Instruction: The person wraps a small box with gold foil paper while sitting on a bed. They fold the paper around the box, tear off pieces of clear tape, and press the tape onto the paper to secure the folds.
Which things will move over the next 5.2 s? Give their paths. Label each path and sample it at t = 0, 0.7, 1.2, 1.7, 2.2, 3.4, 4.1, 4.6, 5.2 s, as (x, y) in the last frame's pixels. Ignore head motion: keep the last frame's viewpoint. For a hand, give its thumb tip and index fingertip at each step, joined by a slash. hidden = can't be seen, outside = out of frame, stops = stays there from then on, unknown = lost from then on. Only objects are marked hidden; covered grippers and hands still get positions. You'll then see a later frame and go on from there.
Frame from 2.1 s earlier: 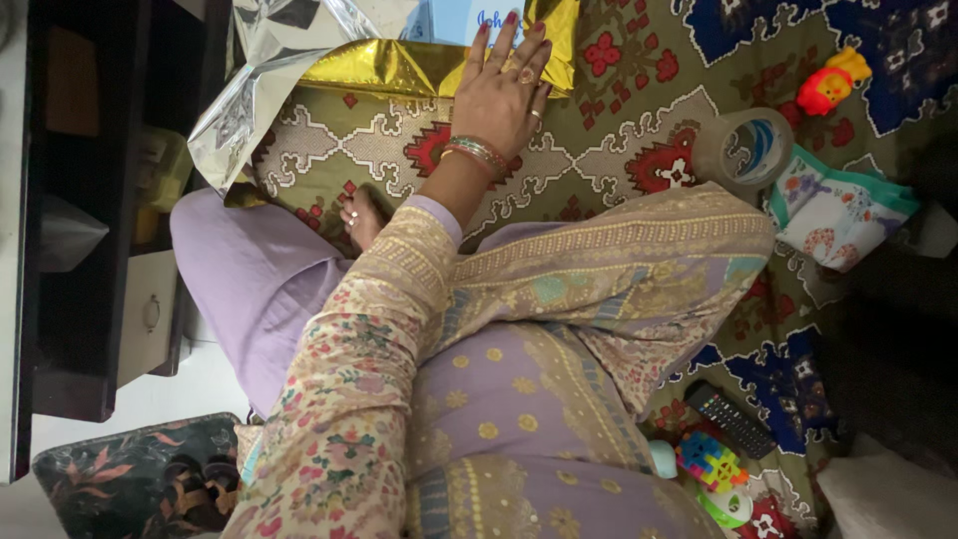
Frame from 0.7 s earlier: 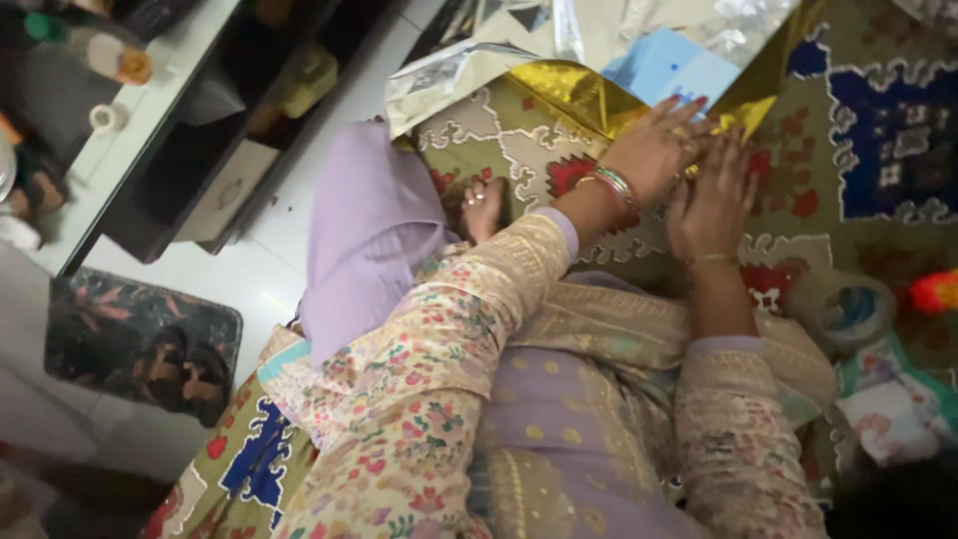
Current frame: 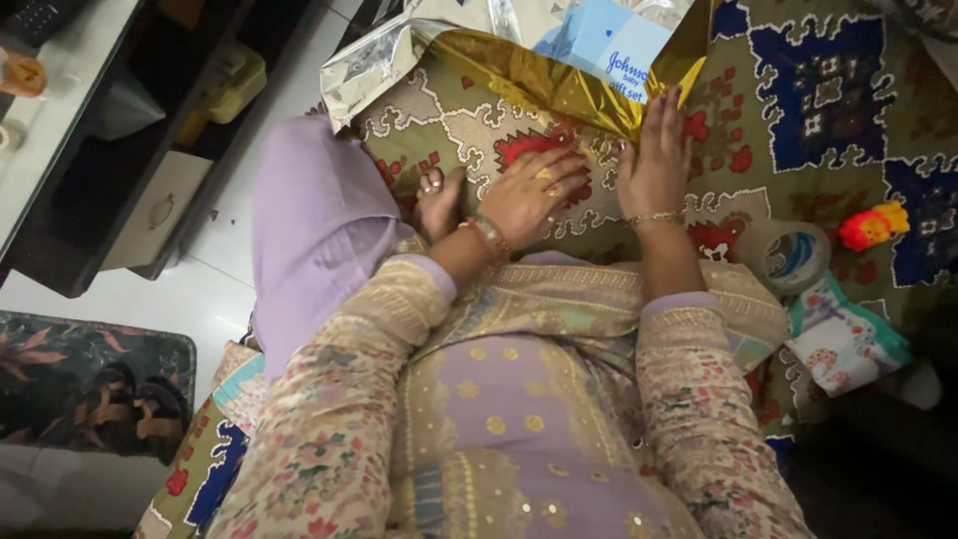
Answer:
gold and silver foil wrapping paper: (516, 63) (507, 51) (499, 52) (501, 55) (500, 57) (501, 59) (499, 58) stops
left hand: (564, 207)/(581, 180) (615, 162)/(629, 116) (621, 159)/(631, 116) (620, 159)/(631, 114) (620, 158)/(635, 116) (619, 151)/(638, 108) (621, 152)/(636, 104) (623, 114)/(647, 74) (625, 119)/(633, 97)
right hand: (625, 146)/(662, 94) (622, 144)/(657, 91) (629, 142)/(656, 84) (642, 107)/(681, 71) (666, 92)/(671, 83) (648, 124)/(645, 93) (649, 114)/(648, 96) (644, 121)/(643, 100) (642, 124)/(641, 104)

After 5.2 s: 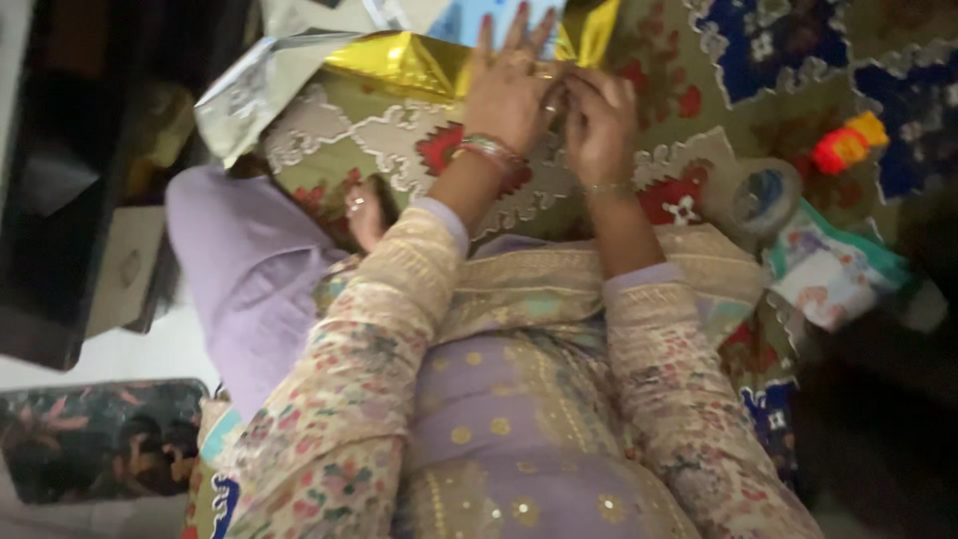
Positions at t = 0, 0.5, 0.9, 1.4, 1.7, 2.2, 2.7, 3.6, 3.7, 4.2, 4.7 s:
gold and silver foil wrapping paper: (401, 52) (416, 43) (380, 28) (352, 44) (307, 43) (304, 40) (307, 26) (347, 36) (348, 40) (354, 35) (357, 35)
small white tape roll: hidden outside outside outside outside outside outside (393, 172) (496, 95) (551, 9) (558, 23)
left hand: (557, 92)/(562, 67) (564, 109)/(572, 86) (542, 129)/(546, 100) (103, 298)/(88, 290) (38, 315)/(21, 310) outside outside (359, 183)/(386, 150) (469, 113)/(491, 92) (536, 23)/(542, 13) (550, 32)/(556, 28)
right hand: (573, 96)/(568, 75) (566, 125)/(564, 105) (585, 108)/(580, 94) (551, 92)/(545, 81) (526, 89)/(524, 80) (517, 98)/(520, 89) (526, 85)/(532, 75) (521, 109)/(516, 79) (509, 119)/(515, 90) (516, 124)/(516, 91) (559, 86)/(561, 72)

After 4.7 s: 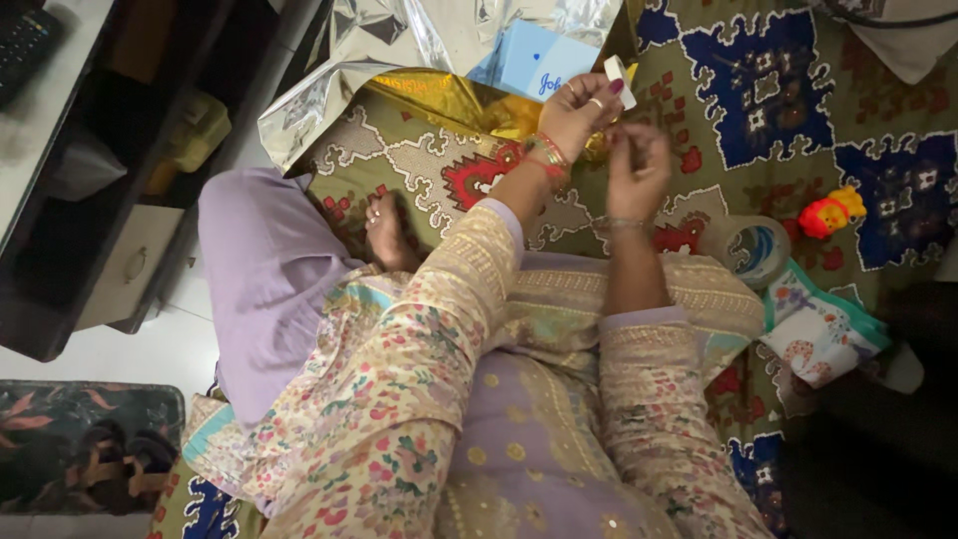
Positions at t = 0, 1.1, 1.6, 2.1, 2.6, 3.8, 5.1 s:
small white tape roll: (620, 82) (627, 98) (627, 99) (630, 99) (630, 106) (613, 77) (612, 69)
left hand: (612, 89)/(615, 86) (627, 107)/(628, 72) (634, 119)/(631, 107) (632, 118)/(634, 103) (634, 122)/(631, 108) (608, 86)/(614, 88) (610, 83)/(614, 86)
right hand: (618, 136)/(621, 124) (641, 115)/(644, 113) (648, 114)/(653, 107) (650, 110)/(651, 102) (652, 116)/(653, 111) (628, 130)/(627, 126) (609, 125)/(610, 120)

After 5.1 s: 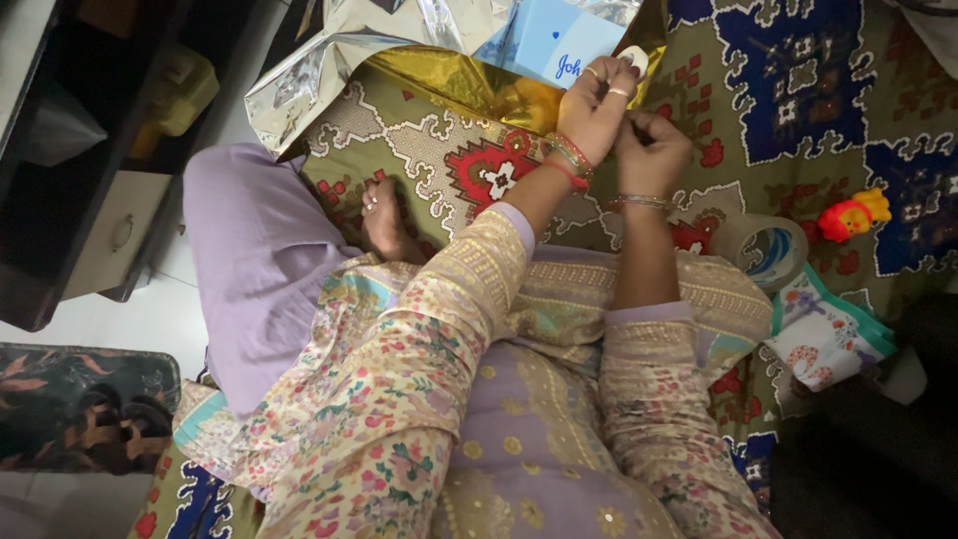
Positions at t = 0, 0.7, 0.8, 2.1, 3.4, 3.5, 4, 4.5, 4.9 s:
small white tape roll: (632, 61) (630, 63) (630, 62) (624, 57) (576, 140) (587, 128) (615, 91) (620, 108) (621, 110)
left hand: (628, 75)/(632, 77) (630, 75)/(631, 79) (629, 74)/(631, 80) (614, 63)/(625, 65) (568, 159)/(572, 141) (577, 145)/(582, 126) (605, 106)/(607, 93) (607, 123)/(616, 94) (609, 125)/(615, 108)
right hand: (625, 119)/(626, 113) (625, 118)/(645, 114) (624, 121)/(648, 120) (611, 152)/(612, 123) (610, 144)/(609, 123) (609, 145)/(612, 123) (615, 146)/(621, 128) (634, 126)/(649, 98) (633, 125)/(637, 116)

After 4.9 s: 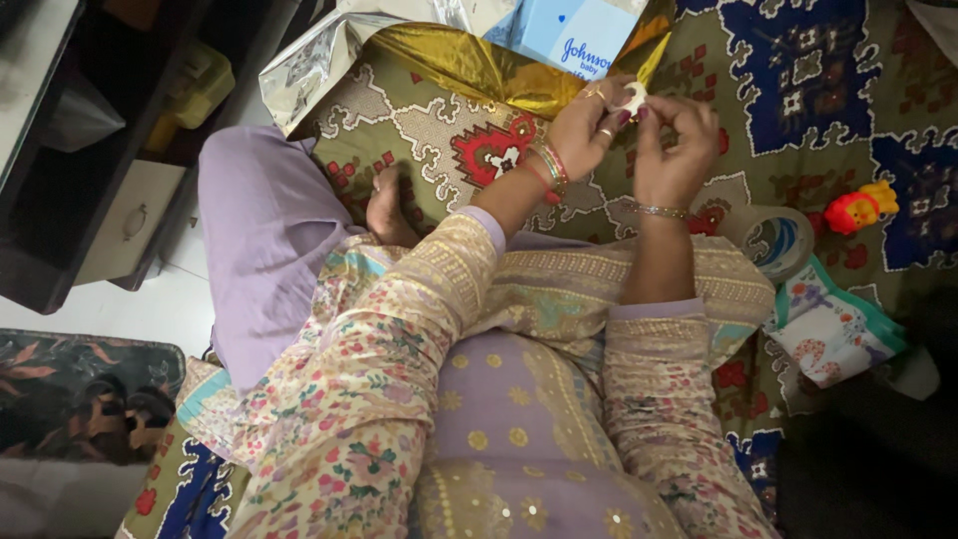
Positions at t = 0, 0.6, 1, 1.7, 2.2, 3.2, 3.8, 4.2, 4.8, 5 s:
small white tape roll: (633, 97) (637, 97) (638, 98) (638, 101) (628, 76) (634, 79) (637, 73) stops
left hand: (620, 114)/(627, 96) (625, 114)/(628, 97) (628, 116)/(630, 102) (625, 104)/(633, 92) (618, 83)/(623, 82) stops
right hand: (646, 113)/(651, 104) (652, 114)/(658, 107) (651, 111)/(667, 81) (654, 109)/(651, 101) (644, 115)/(642, 111) (620, 124)/(620, 116) (617, 130)/(618, 117) stops

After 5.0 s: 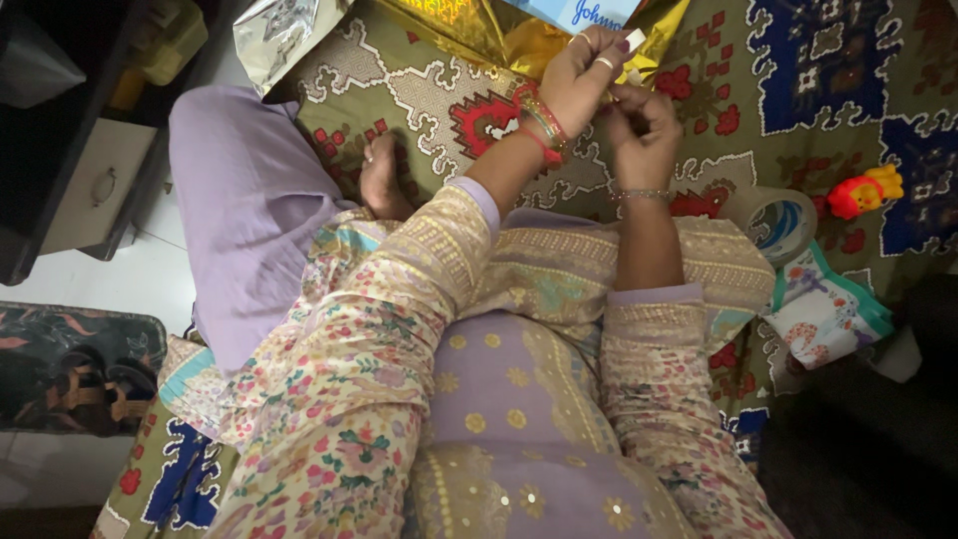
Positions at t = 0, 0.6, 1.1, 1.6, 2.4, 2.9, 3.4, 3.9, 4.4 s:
small white tape roll: (633, 39) (650, 44) (650, 46) (652, 46) (654, 50) (651, 54) (652, 57) (648, 55) (643, 51)
left hand: (619, 52)/(624, 52) (637, 48)/(639, 50) (638, 50)/(639, 54) (640, 51)/(640, 55) (641, 53)/(644, 53) (637, 60)/(640, 55) (639, 62)/(639, 58) (635, 60)/(636, 56) (634, 51)/(634, 51)
right hand: (610, 111)/(616, 95) (601, 127)/(609, 101) (584, 135)/(590, 124) (621, 108)/(621, 100) (621, 98)/(646, 90) (612, 92)/(634, 83) (621, 106)/(642, 119) (624, 124)/(635, 103) (634, 128)/(643, 102)

